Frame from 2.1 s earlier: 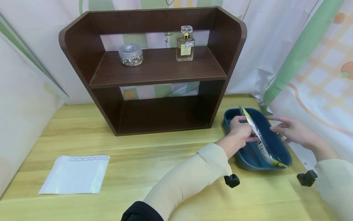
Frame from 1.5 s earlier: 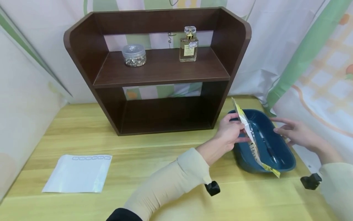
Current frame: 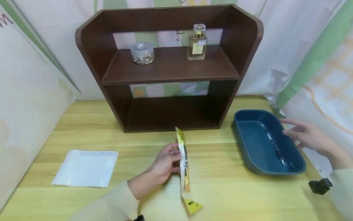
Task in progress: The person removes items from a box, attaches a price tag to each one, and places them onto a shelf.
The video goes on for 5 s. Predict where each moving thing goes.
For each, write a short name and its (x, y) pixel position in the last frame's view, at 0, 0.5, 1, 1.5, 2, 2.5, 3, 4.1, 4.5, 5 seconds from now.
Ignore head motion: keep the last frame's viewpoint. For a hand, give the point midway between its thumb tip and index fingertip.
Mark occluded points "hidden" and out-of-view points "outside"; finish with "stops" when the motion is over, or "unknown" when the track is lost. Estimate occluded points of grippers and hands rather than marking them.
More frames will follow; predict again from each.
yellow and clear pack of paintbrushes: (185, 169) (177, 174) (171, 178) stops
white sheet of price labels: (87, 168) (87, 168) (87, 168) (87, 168) (89, 168) (88, 167) (95, 161) (113, 161) (109, 161) (105, 158)
small blue-bordered price sticker: (83, 153) (83, 153) (83, 153) (83, 153) (82, 153) (81, 153) (86, 143) (103, 141) (101, 140) (100, 139)
left hand: (190, 151) (177, 156) (163, 157) (112, 147) (82, 154) (81, 154) (87, 144) (106, 141) (103, 141) (105, 144)
right hand: (288, 126) (288, 126) (287, 126) (270, 114) (214, 119) (179, 129) (157, 134) (115, 138) (113, 138) (110, 135)

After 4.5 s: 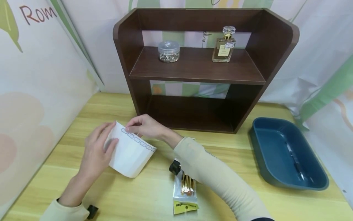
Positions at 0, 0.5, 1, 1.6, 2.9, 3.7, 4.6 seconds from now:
white sheet of price labels: (130, 151) (126, 148) (125, 148) (126, 150) (109, 148) (122, 155) (97, 152)
small blue-bordered price sticker: (124, 131) (124, 130) (124, 130) (124, 130) (140, 132) (172, 144) (184, 161)
left hand: (124, 132) (126, 135) (126, 136) (126, 136) (111, 134) (117, 134) (96, 135)
right hand: (133, 130) (132, 127) (130, 128) (130, 129) (148, 131) (180, 144) (193, 159)

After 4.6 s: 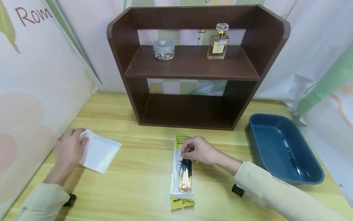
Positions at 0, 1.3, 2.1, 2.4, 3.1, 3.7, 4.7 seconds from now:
small blue-bordered price sticker: (181, 158) (187, 159) (188, 160) (188, 160) (188, 159) (189, 159) (185, 156)
left hand: (93, 134) (140, 146) (180, 157) (182, 156) (181, 155) (184, 154) (182, 151)
right hand: (189, 156) (197, 154) (265, 76) (301, 37) (293, 17) (290, 20) (290, 20)

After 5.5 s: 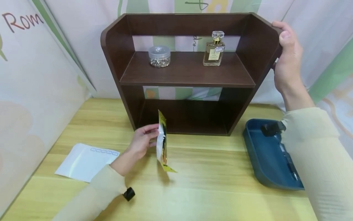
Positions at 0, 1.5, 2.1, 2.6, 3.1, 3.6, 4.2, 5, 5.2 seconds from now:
yellow and clear pack of paintbrushes: (162, 141) (160, 117) (160, 117) (161, 116) (158, 118) stops
left hand: (167, 129) (161, 109) (162, 109) (171, 112) (202, 132) (240, 144) (286, 153) (292, 153) (294, 154)
right hand: (283, 29) (286, 27) (286, 27) (284, 59) (299, 118) (308, 139) (304, 143) stops

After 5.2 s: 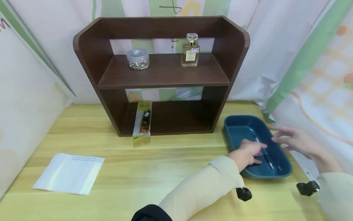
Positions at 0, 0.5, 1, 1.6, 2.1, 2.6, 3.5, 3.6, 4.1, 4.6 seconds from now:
black gel pen: (265, 153) (266, 151) (267, 149) (269, 149) (269, 150) (266, 147) (236, 148) (231, 150) (199, 155) (177, 161)
left hand: (269, 144) (274, 148) (275, 148) (278, 150) (276, 149) (274, 144) (245, 144) (239, 146) (209, 152) (187, 158)

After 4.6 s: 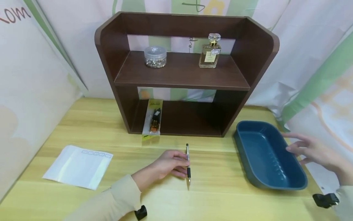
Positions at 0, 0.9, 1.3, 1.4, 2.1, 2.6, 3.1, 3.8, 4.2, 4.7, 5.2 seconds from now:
white sheet of price labels: (79, 166) (79, 166) (79, 166) (79, 166) (79, 166) (79, 166) (83, 168) (86, 167) (89, 167) (93, 164) (95, 161)
black gel pen: (188, 164) (177, 164) stops
left hand: (198, 162) (187, 164) (186, 165) (186, 165) (172, 172) (116, 156) (88, 156) (90, 157) (92, 155) (94, 146) (101, 146)
right hand: (291, 141) (291, 141) (291, 141) (292, 141) (287, 136) (239, 129) (183, 142) (143, 147) (124, 148) (113, 144) (104, 139)

